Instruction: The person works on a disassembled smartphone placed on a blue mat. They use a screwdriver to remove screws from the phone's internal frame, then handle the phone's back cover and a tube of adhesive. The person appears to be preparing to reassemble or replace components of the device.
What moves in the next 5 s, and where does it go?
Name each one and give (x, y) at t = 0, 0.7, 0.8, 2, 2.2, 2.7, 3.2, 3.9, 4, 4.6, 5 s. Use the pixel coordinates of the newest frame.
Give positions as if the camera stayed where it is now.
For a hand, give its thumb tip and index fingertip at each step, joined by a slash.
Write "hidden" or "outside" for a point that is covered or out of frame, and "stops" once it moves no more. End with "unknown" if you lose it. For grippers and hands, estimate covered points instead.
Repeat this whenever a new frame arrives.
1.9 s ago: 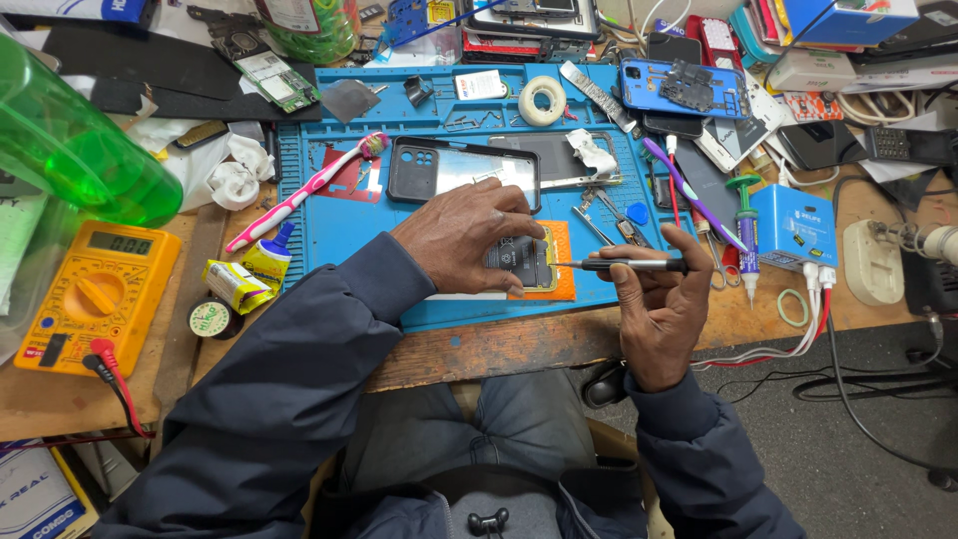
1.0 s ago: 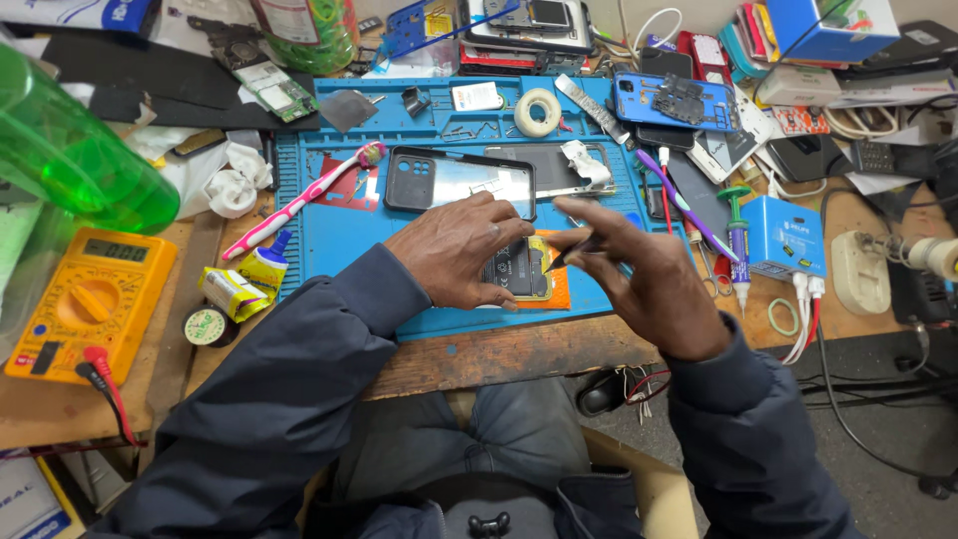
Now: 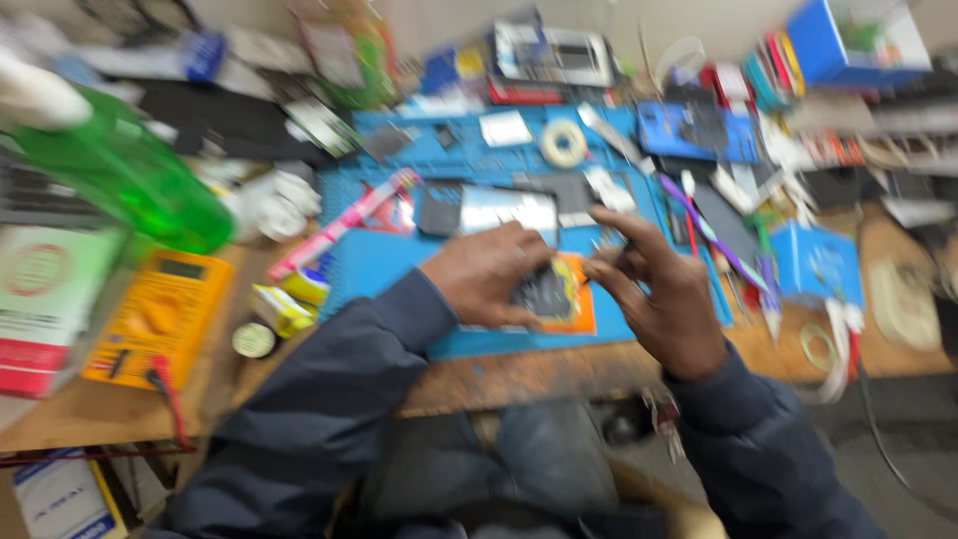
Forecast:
precision screwdriver: (611, 260) (533, 187) (536, 189) (640, 292) (639, 292) (642, 294) (640, 296) (599, 278) (604, 279) (610, 267) (602, 274)
opened yellow-edged smartphone: (533, 293) (489, 289) (489, 289) (511, 280) (510, 281) (509, 282) (514, 281) (521, 279) stops
left hand: (534, 331)/(554, 256) (276, 83)/(302, 62) (280, 83)/(307, 62) (530, 303)/(531, 259) (530, 303)/(531, 260) (531, 306)/(532, 261) (528, 327)/(541, 260) (523, 315)/(541, 257) (526, 311)/(543, 249) (526, 308)/(543, 254) (529, 316)/(548, 257)
right hand: (595, 271)/(604, 213) (533, 178)/(548, 136) (533, 179)/(548, 137) (648, 283)/(680, 248) (646, 282)/(678, 248) (648, 285)/(683, 251) (637, 289)/(676, 250) (587, 294)/(593, 241) (587, 293)/(601, 238) (586, 274)/(610, 217) (591, 294)/(594, 243)

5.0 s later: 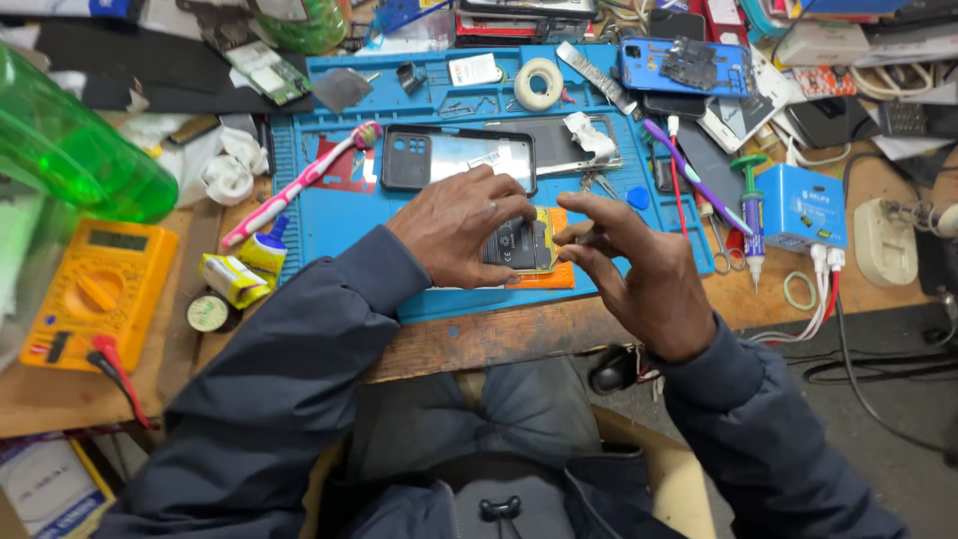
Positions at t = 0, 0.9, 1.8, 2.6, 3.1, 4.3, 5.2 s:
precision screwdriver: (587, 240) (511, 142) (616, 245) (613, 248) (575, 227) (580, 230) (563, 233)
opened yellow-edged smartphone: (501, 244) (469, 246) (477, 237) (478, 238) (480, 234) (469, 237) (469, 237)
left hand: (510, 285)/(529, 221) (324, 31)/(335, 19) (504, 247)/(498, 202) (504, 248)/(497, 202) (504, 248)/(504, 200) (410, 190)/(410, 105) (420, 198)/(418, 117)
right hand: (575, 261)/(577, 206) (509, 135)/(529, 76) (615, 239)/(653, 200) (610, 245)/(650, 203) (553, 247)/(562, 181) (558, 251)/(572, 179) (546, 255)/(559, 188)

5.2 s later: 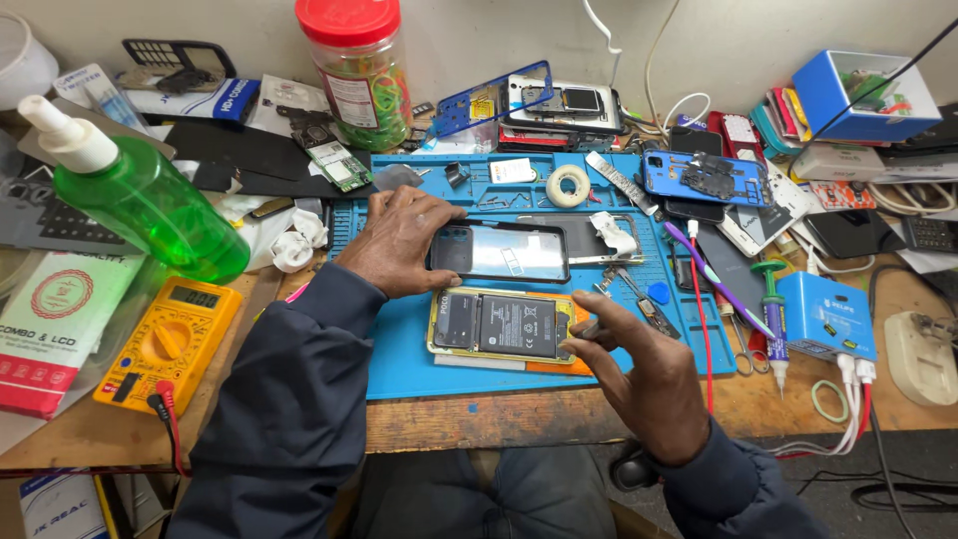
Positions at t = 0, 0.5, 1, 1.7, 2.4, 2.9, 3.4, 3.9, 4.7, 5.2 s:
precision screwdriver: (587, 328) (661, 234) (600, 198) (650, 276) (642, 279) (641, 280) (641, 283) stops
left hand: (455, 284)/(459, 213) (458, 285)/(459, 222) (460, 286)/(463, 219) (494, 313)/(511, 252) (513, 272)/(498, 219) (513, 250)/(489, 207) stops
right hand: (571, 347)/(584, 287) (648, 231)/(706, 186) (587, 196)/(620, 150) (642, 272)/(691, 231) (633, 277)/(680, 234) (632, 279)/(678, 235) (631, 281)/(677, 237) stops

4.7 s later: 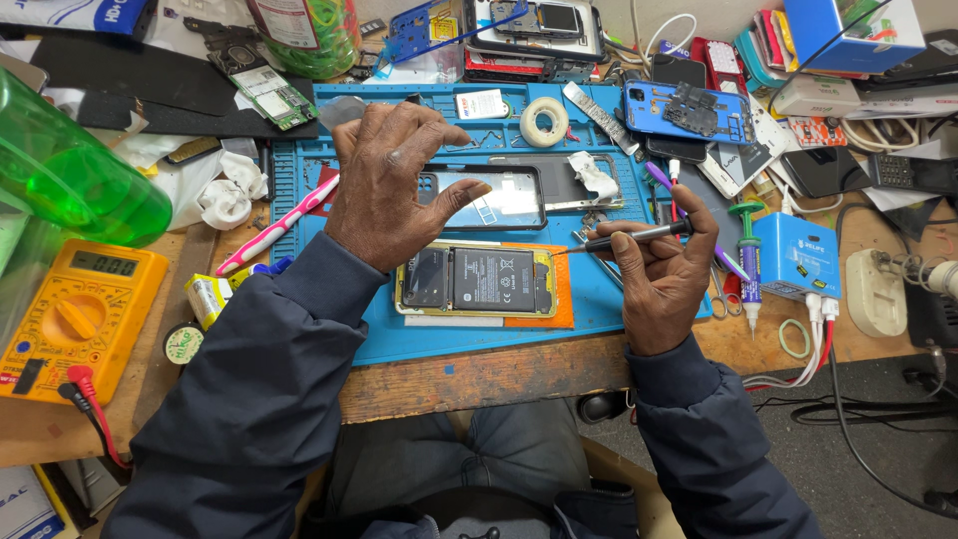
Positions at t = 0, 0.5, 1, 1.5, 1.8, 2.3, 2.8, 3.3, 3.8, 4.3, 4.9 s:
precision screwdriver: (629, 238) (627, 239) (588, 233) (577, 227) (585, 215) (591, 215) (709, 209) (665, 291) hidden hidden (634, 249)
opened yellow-edged smartphone: (474, 280) (474, 280) (474, 280) (485, 280) (475, 278) (472, 282) (465, 285) (466, 306) (470, 310) (463, 292) (483, 321)
SIM card tray: (485, 210) (485, 210) (485, 210) (485, 210) (485, 210) (485, 210) (485, 210) (485, 210) (485, 210) (491, 194) (639, 310)
left hand: (490, 198)/(465, 148) (489, 199)/(464, 148) (492, 288)/(497, 237) (484, 310)/(499, 257) (473, 294)/(485, 259) (423, 272)/(404, 236) (411, 275)/(409, 253) (424, 375)/(438, 323) (391, 362)/(381, 304) (396, 321)/(376, 248) (416, 334)/(403, 286)
right hand: (617, 236)/(674, 190) (616, 239)/(672, 191) (573, 247)/(583, 188) (557, 231)/(567, 166) (562, 232)/(587, 168) (562, 231)/(592, 167) (688, 224)/(816, 163) (652, 280)/(729, 210) (528, 243)/(525, 232) (491, 200)/(490, 188) (630, 313)/(648, 281)

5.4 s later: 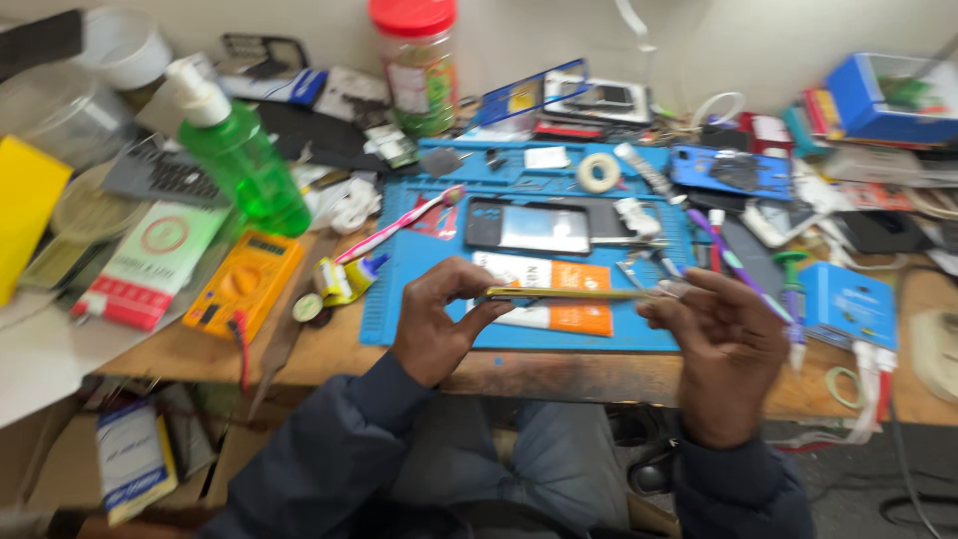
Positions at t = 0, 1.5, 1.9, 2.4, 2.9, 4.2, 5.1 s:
opened yellow-edged smartphone: (569, 293) (561, 268) (556, 269) (554, 272) (562, 273) (513, 302) (555, 298)
SIM card tray: (668, 292) (605, 308) (587, 317) (578, 319) (572, 320) hidden hidden
left hand: (505, 305)/(494, 288) (532, 336)/(537, 317) (530, 335)/(536, 316) (533, 336)/(535, 319) (536, 337)/(538, 323) (500, 305)/(489, 289) (497, 278)/(485, 253)
right hand: (665, 303)/(688, 271) (602, 322)/(603, 305) (583, 337)/(588, 317) (573, 336)/(578, 316) (557, 339)/(569, 316) (500, 325)/(492, 287) (625, 234)/(623, 223)

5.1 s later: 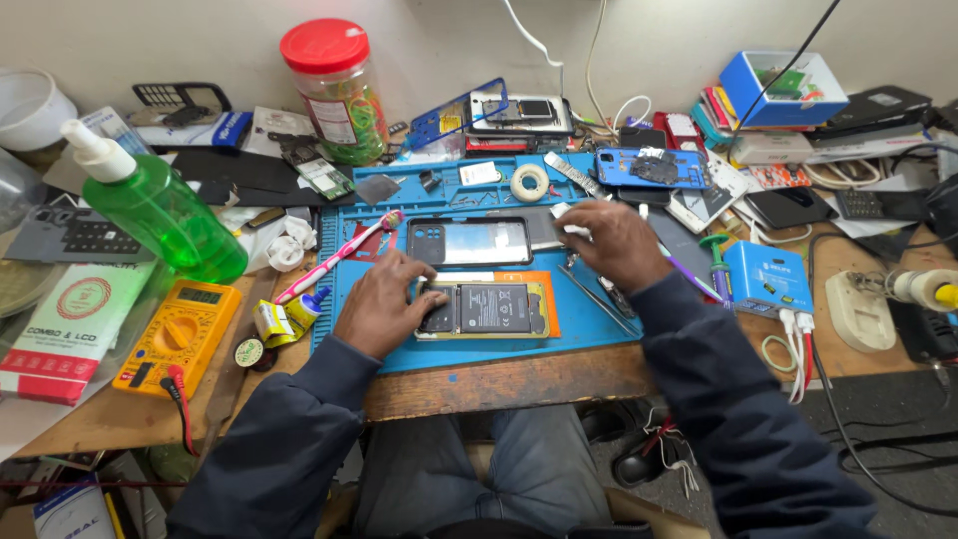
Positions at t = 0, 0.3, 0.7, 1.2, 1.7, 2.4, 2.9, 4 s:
opened yellow-edged smartphone: (482, 308) (499, 299) stops
black-rimmed clear phone case: (469, 241) (476, 242) (442, 217) (423, 225) stops
dark grey phone back cover: (542, 228) (542, 228) (542, 228) (569, 216) (540, 166) (522, 265) (501, 310) (480, 320)
crumpled white tissue: (566, 217) (552, 217) (586, 209) (532, 215) stops
thin flat metal strip tool: (549, 246) (549, 246) (563, 235) (604, 265) stops
left hand: (443, 297)/(428, 274) (461, 258)/(463, 254) (423, 241)/(432, 238) (553, 238)/(539, 199) (526, 140)/(518, 134) (475, 174)/(512, 197) (437, 259)/(478, 218) (426, 263)/(476, 233)
right hand: (560, 236)/(557, 227) (555, 247)/(555, 242) (594, 243)/(596, 234) (647, 230)/(643, 207) (662, 224)/(671, 202) (544, 262)/(540, 233) (534, 258)/(533, 237) (650, 256)/(633, 293)

